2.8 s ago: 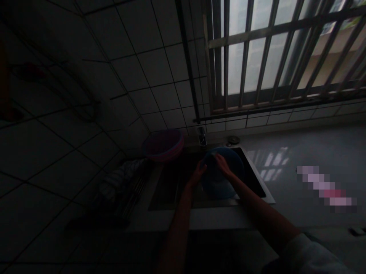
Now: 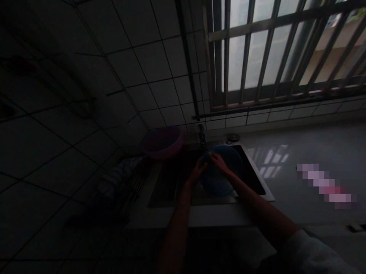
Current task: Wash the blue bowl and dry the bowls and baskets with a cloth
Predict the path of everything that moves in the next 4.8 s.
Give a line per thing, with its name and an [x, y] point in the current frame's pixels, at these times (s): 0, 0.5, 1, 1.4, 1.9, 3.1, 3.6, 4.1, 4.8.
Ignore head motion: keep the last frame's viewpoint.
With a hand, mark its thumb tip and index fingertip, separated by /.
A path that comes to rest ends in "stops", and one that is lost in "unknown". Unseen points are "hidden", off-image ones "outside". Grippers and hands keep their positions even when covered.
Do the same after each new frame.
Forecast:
small green sponge: [209, 155] [203, 162] [208, 157] [206, 160] [210, 157] [208, 165] [207, 163] [206, 160] [211, 155]
left hand: [206, 163]/[205, 156] [205, 163]/[200, 158] [207, 165]/[204, 158] [209, 167]/[205, 158] [209, 166]/[205, 158] [208, 167]/[207, 156] [206, 164]/[197, 155] [209, 168]/[202, 158] [210, 170]/[204, 157]
right hand: [208, 156]/[207, 159] [204, 162]/[203, 165] [208, 158]/[207, 160] [207, 162]/[206, 163] [209, 157]/[209, 160] [204, 165]/[204, 167] [204, 166]/[203, 168] [206, 161]/[205, 163] [209, 156]/[208, 158]

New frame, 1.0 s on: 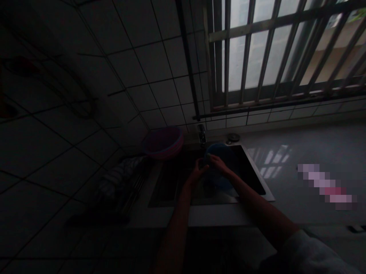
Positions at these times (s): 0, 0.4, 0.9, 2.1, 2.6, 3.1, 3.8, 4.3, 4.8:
small green sponge: [208, 158] [206, 160] [210, 157] [208, 165] [207, 163] [206, 160] [211, 156] [208, 159] [205, 161]
right hand: [208, 158]/[207, 160] [207, 162]/[206, 164] [209, 157]/[209, 160] [204, 165]/[204, 167] [204, 166]/[203, 168] [206, 161]/[205, 163] [209, 156]/[208, 158] [206, 159]/[206, 162] [205, 162]/[205, 164]

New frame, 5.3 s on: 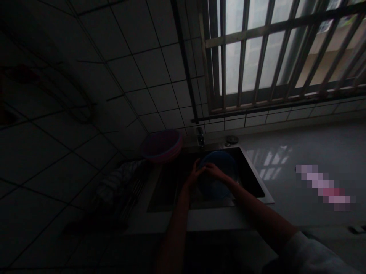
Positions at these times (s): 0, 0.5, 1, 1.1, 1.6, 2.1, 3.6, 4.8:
blue plastic bowl: [218, 174] [219, 175] [216, 172] [219, 175] [215, 170] [212, 169] [221, 173] [222, 172]
small green sponge: hidden hidden hidden [205, 166] [211, 161] [217, 157] [213, 155] [210, 157]
left hand: [205, 167]/[200, 159] [206, 169]/[204, 161] [205, 167]/[200, 158] [205, 167]/[203, 159] [205, 167]/[199, 159] [199, 161]/[201, 161] [209, 171]/[207, 160] [207, 169]/[205, 159]
right hand: [202, 168]/[202, 169] [201, 174]/[201, 175] [200, 174]/[200, 175] [202, 169]/[201, 171] [202, 167]/[202, 169] [220, 151]/[221, 154] [208, 160]/[209, 158] [208, 160]/[207, 157]

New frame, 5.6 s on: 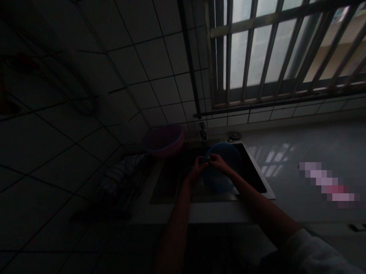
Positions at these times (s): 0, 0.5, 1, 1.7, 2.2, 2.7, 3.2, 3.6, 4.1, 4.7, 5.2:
small green sponge: [208, 159] [218, 153] [215, 155] [206, 164] [206, 160] [210, 156] [215, 153] [206, 160] [205, 161] [214, 153] [209, 156]
right hand: [207, 162]/[206, 161] [215, 155]/[214, 155] [211, 158]/[209, 156] [205, 166]/[204, 167] [206, 164]/[206, 162] [209, 161]/[209, 159] [212, 157]/[212, 154] [206, 162]/[206, 159] [205, 166]/[203, 163] [211, 157]/[210, 154] [209, 159]/[208, 157]

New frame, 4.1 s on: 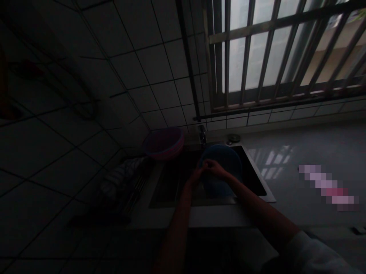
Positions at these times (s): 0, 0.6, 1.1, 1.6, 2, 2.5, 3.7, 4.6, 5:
small green sponge: [205, 164] [214, 155] [209, 158] [207, 162] [205, 161] [203, 163] [211, 159] [212, 158] [209, 159]
left hand: [207, 164]/[207, 159] [208, 165]/[207, 157] [207, 164]/[205, 157] [208, 166]/[205, 156] [205, 164]/[200, 157] [206, 164]/[201, 156] [206, 165]/[204, 158] stops
right hand: [205, 168]/[203, 165] [211, 159]/[210, 157] [208, 162]/[208, 159] [205, 164]/[205, 163] [204, 162]/[205, 165] [202, 168]/[201, 167] [210, 157]/[211, 160] [212, 154]/[212, 156] [208, 159]/[208, 161]

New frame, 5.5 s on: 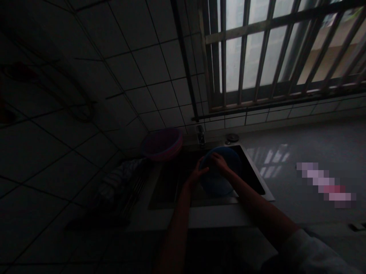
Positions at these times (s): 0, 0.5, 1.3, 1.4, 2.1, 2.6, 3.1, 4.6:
left hand: [208, 168]/[205, 158] [210, 168]/[205, 158] [207, 166]/[202, 158] [209, 168]/[205, 159] [205, 164]/[202, 157] [203, 162]/[202, 155] [205, 166]/[203, 157] [209, 168]/[204, 156]
right hand: [209, 158]/[209, 159] [210, 155]/[210, 157] [205, 164]/[205, 164] [210, 156]/[210, 158] [201, 173]/[201, 173] [202, 170]/[200, 169] [204, 165]/[204, 164] [208, 158]/[208, 159]

